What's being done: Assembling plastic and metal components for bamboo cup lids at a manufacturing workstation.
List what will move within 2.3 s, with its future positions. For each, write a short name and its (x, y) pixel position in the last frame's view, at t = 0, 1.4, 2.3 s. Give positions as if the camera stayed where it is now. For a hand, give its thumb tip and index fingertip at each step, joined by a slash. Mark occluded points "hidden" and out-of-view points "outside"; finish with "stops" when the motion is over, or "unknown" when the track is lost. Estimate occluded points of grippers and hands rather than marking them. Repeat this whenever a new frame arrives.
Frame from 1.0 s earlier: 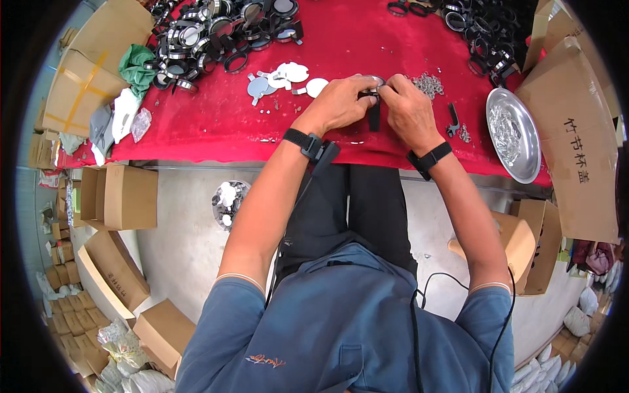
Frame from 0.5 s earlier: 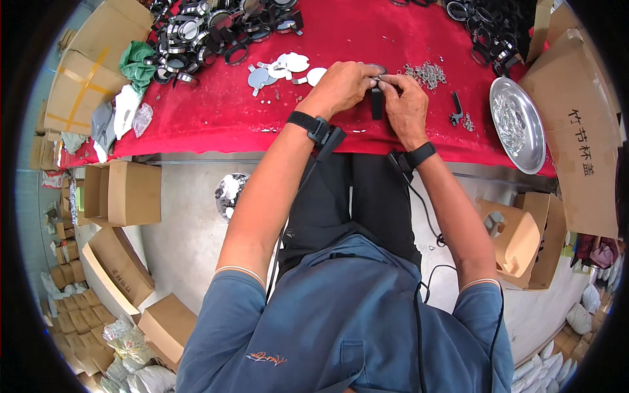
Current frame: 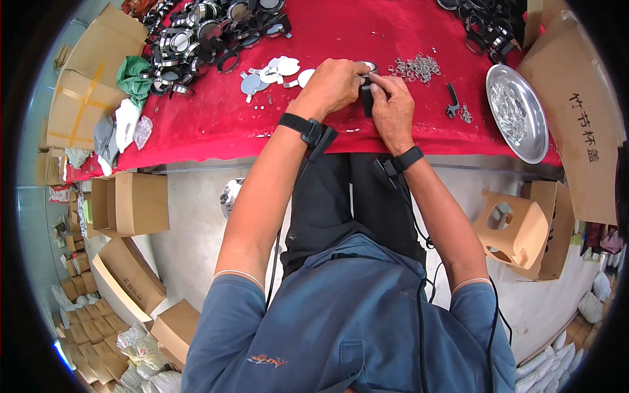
right hand: (375, 86)/(373, 74) (502, 106)/(501, 103) (372, 78)/(369, 81)

